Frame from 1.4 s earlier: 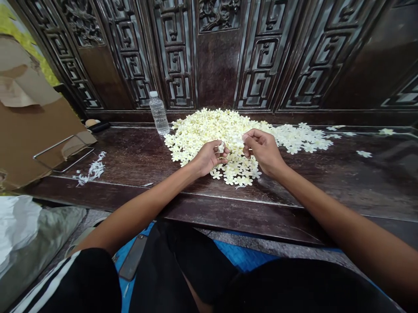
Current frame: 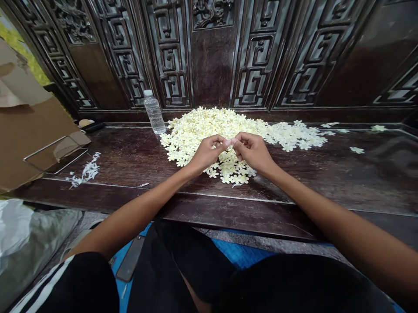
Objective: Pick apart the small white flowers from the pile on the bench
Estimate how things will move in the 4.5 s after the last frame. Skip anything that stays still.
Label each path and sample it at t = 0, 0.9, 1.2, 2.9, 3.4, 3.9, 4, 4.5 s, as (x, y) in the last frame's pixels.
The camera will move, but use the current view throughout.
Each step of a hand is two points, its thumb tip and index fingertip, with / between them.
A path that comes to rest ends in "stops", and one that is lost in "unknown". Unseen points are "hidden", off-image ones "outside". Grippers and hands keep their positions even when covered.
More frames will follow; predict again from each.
left hand: (236, 139)/(229, 147) (234, 140)/(228, 147) (228, 136)/(219, 144) unknown

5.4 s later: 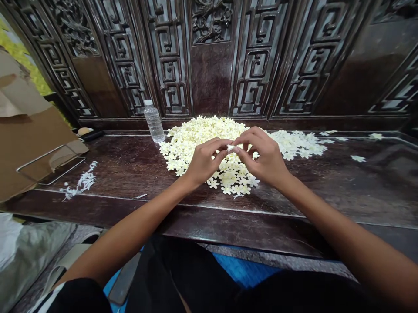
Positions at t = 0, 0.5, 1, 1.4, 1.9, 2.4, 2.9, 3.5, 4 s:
left hand: (234, 151)/(237, 143) (236, 154)/(239, 142) (238, 155)/(242, 145) (237, 152)/(236, 143) (237, 152)/(231, 156) (235, 152)/(230, 155) stops
right hand: (234, 149)/(233, 148) (235, 150)/(237, 154) (236, 148)/(244, 159) (235, 147)/(243, 154) (235, 150)/(241, 155) (237, 153)/(239, 157) (231, 151)/(234, 154) stops

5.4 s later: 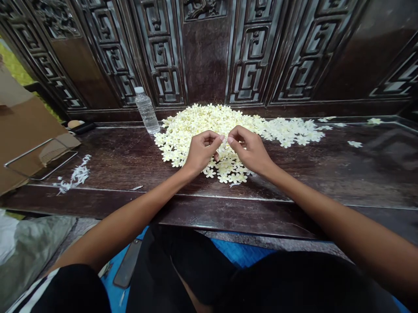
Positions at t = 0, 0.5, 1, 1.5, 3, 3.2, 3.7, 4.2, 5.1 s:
right hand: (225, 137)/(231, 143) (234, 131)/(240, 133) (236, 133)/(240, 133) (251, 117)/(253, 123) (225, 133)/(231, 143) (227, 131)/(232, 145) (231, 128)/(238, 146) (229, 133)/(231, 138) (222, 144)/(226, 145)

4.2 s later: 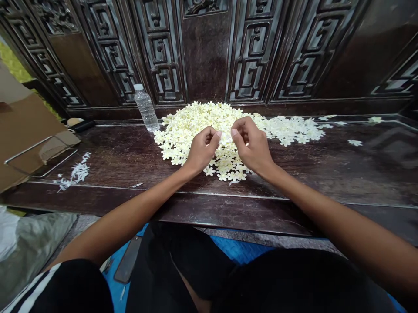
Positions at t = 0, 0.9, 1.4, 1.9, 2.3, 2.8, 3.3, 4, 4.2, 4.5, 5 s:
left hand: (227, 131)/(217, 143) (223, 131)/(216, 142) (223, 131)/(217, 141) (224, 130)/(217, 141) (226, 131)/(217, 140) (229, 133)/(220, 141) (229, 134)/(220, 142) (224, 130)/(214, 140) (224, 131)/(217, 140) (229, 136)/(222, 141) (227, 135)/(225, 139)
right hand: (228, 131)/(231, 136) (222, 141)/(226, 143) (223, 140)/(228, 141) (225, 139)/(229, 140) (226, 138)/(229, 140) (224, 137)/(223, 135) (230, 136)/(230, 137) (266, 121)/(264, 114) (240, 127)/(238, 126) (228, 131)/(224, 138) (228, 135)/(231, 134)

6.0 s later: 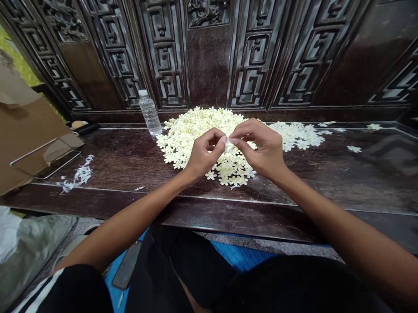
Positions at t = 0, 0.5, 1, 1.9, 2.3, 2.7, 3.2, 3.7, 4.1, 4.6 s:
small stack of white flowers: (229, 144) (231, 144) (234, 147) (236, 147) (235, 150) (236, 156) (232, 150) (230, 147) stops
small white flower: hidden hidden hidden hidden (243, 133) (248, 128) (243, 132) (247, 130) (262, 126) hidden
left hand: (232, 140)/(226, 144) (231, 139)/(224, 145) (233, 140)/(232, 145) (236, 147)/(235, 147) (235, 147)/(234, 149) (237, 150)/(236, 155) (232, 144)/(231, 147) stops
right hand: (228, 146)/(230, 142) (238, 137)/(239, 140) (237, 137)/(238, 142) (237, 131)/(242, 139) (246, 125)/(250, 131) (250, 120)/(251, 125) (242, 127)/(242, 128) (243, 128)/(246, 123) (261, 121)/(259, 119) (233, 134)/(233, 139)

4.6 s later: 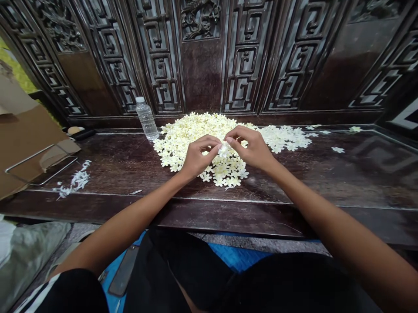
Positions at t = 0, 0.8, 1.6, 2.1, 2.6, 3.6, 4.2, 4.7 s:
small white flower: hidden hidden hidden hidden hidden (228, 143) (228, 143) (283, 130)
right hand: (225, 138)/(225, 142) (228, 147)/(227, 150) (230, 143)/(231, 145) (225, 139)/(228, 144) (223, 139)/(227, 147) (228, 143)/(229, 145) (229, 142)/(230, 141) (273, 129)/(274, 124)

